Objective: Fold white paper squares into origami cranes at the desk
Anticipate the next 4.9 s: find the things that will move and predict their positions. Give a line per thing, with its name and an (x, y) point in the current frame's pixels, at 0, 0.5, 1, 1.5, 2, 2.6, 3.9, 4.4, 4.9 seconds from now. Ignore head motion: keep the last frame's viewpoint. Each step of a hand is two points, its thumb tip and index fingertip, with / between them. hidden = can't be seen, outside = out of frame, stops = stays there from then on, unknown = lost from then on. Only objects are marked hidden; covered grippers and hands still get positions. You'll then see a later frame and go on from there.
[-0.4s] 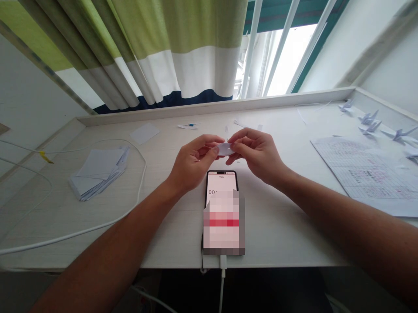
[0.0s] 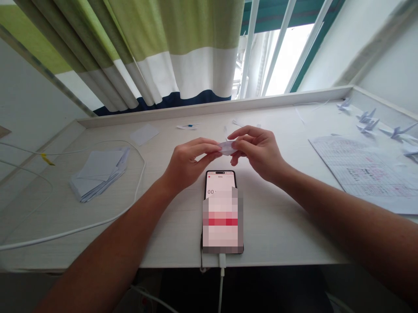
small folded white origami paper: (227, 148) (225, 146) (222, 145) (219, 143) (220, 144) (218, 151) stops
left hand: (221, 155)/(224, 152) (222, 157)/(224, 149) (219, 150)/(220, 149) (216, 148)/(219, 146) (217, 153)/(223, 147) (221, 149)/(217, 145) (222, 148)/(217, 144) (224, 150)/(219, 146) (222, 154)/(218, 149)
right hand: (230, 143)/(229, 141) (230, 140)/(231, 138) (228, 136)/(226, 139) (225, 143)/(223, 142) (227, 153)/(220, 150) (222, 158)/(219, 154) (221, 146)/(220, 146) (220, 145)/(224, 146) (218, 146)/(223, 148)

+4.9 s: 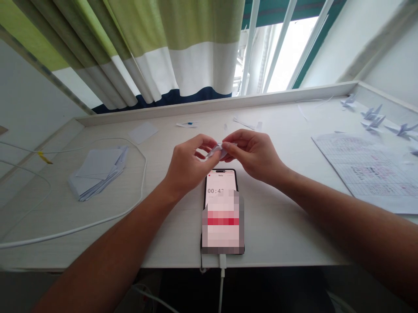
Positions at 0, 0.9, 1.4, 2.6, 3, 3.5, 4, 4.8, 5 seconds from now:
left hand: (223, 152)/(219, 147) (218, 147)/(216, 148) (219, 147)/(216, 149) (223, 142)/(219, 146) (233, 155)/(225, 147) (235, 163)/(228, 159) (228, 146)/(234, 154) (230, 153)/(228, 158) (229, 157)/(227, 163)
right hand: (219, 144)/(224, 146) (221, 145)/(223, 147) (218, 147)/(219, 151) (219, 151)/(222, 152) (221, 145)/(224, 149) (222, 146)/(225, 151) (225, 138)/(227, 145) (226, 150)/(225, 151) (223, 154)/(223, 155)

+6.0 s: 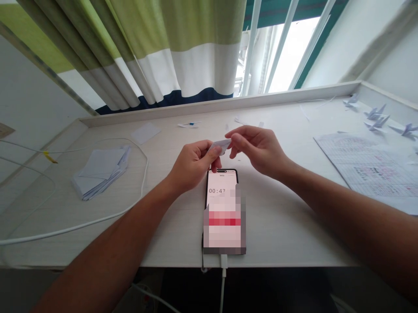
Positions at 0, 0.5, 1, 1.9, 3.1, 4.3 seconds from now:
small folded white origami paper: (221, 146) (223, 150) (223, 147) (218, 153) stops
left hand: (228, 146)/(222, 158) (232, 153)/(221, 166) (224, 145)/(223, 155) (211, 152)/(216, 150) (217, 156)/(219, 159) (218, 158)/(219, 151)
right hand: (229, 134)/(227, 142) (225, 139)/(230, 151) (225, 139)/(229, 142) (227, 151)/(221, 151) (223, 156)/(221, 159) (222, 152)/(219, 150)

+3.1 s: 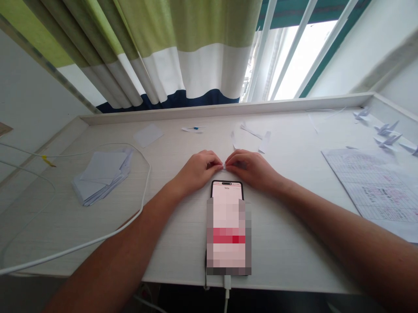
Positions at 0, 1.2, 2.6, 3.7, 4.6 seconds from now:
left hand: (222, 166)/(223, 170) (222, 168)/(224, 161) (223, 170)/(223, 163) (223, 172)/(228, 164) (220, 165)/(222, 168)
right hand: (227, 166)/(226, 170) (227, 163)/(224, 160) (225, 166)/(223, 161) (229, 167)/(223, 169) (225, 163)/(224, 167)

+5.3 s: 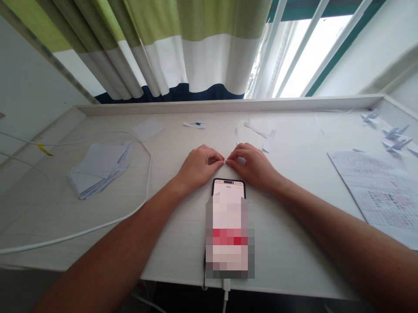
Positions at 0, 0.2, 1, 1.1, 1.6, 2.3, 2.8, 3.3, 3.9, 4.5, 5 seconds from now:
small folded white origami paper: (225, 162) (225, 162) (225, 160) (225, 160) (225, 159) (222, 160) (221, 161) (225, 157) (225, 154) (228, 153) (228, 155)
left hand: (222, 162)/(225, 164) (224, 162)/(226, 165) (222, 159)/(224, 161) (222, 160)/(223, 161) (222, 157)/(223, 159) (214, 158)/(222, 157) (218, 155)/(224, 155) (228, 156)/(226, 158) (227, 150)/(216, 144) (229, 156)/(221, 140) (225, 157)/(221, 146)
right hand: (227, 159)/(228, 165) (228, 159)/(228, 165) (228, 159)/(228, 164) (228, 159)/(228, 164) (229, 160)/(226, 158) (231, 160)/(223, 161) (227, 162)/(223, 164) (229, 156)/(230, 159) (230, 156)/(229, 162) (235, 157)/(224, 158) (233, 158)/(225, 156)

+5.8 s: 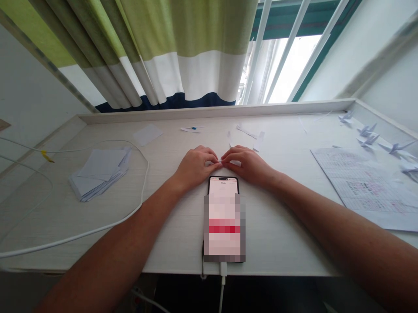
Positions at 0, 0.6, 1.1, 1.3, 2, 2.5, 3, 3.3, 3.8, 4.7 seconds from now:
small folded white origami paper: (220, 163) (221, 162) (221, 160) (222, 161) (218, 162) (220, 161) (219, 160) (218, 159) (223, 148) (222, 152)
left hand: (222, 164)/(220, 168) (220, 162)/(219, 160) (221, 161)/(219, 160) (221, 161)/(219, 160) (215, 160)/(218, 159) (219, 162)/(219, 158) (219, 162)/(220, 159) (217, 161)/(217, 157) (224, 151)/(221, 153) (227, 159)/(218, 152)
right hand: (223, 163)/(220, 166) (225, 160)/(224, 164) (227, 161)/(226, 164) (228, 158)/(226, 157) (223, 160)/(222, 161) (223, 160)/(222, 161) (221, 159)/(220, 160) (221, 159)/(219, 157) (224, 153)/(230, 153) (228, 154)/(221, 156)

